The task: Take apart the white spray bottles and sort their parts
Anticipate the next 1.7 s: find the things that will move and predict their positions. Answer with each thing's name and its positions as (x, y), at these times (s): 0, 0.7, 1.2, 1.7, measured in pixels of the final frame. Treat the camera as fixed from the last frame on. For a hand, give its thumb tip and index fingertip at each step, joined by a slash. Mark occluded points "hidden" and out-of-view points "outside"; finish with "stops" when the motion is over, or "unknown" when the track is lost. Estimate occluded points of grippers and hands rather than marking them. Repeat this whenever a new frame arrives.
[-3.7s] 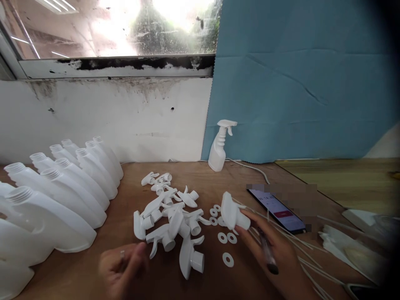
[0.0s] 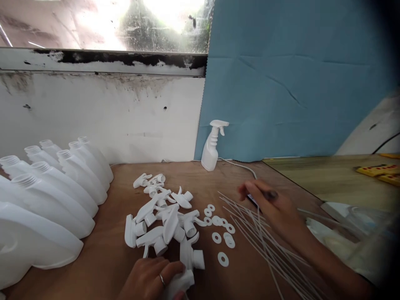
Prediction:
metal tweezers: (265, 195) (226, 125) (265, 178) (301, 180)
white plastic bottle body: (210, 153) (211, 152) (185, 218) (184, 241)
white trigger spray head: (218, 125) (217, 125) (252, 163) (272, 180)
left hand: (181, 286)/(186, 268) (170, 265)/(179, 266) (183, 278)/(159, 243) (138, 246)/(141, 218)
right hand: (246, 183)/(240, 193) (217, 125)/(218, 126) (230, 165)/(245, 185) (253, 193)/(241, 186)

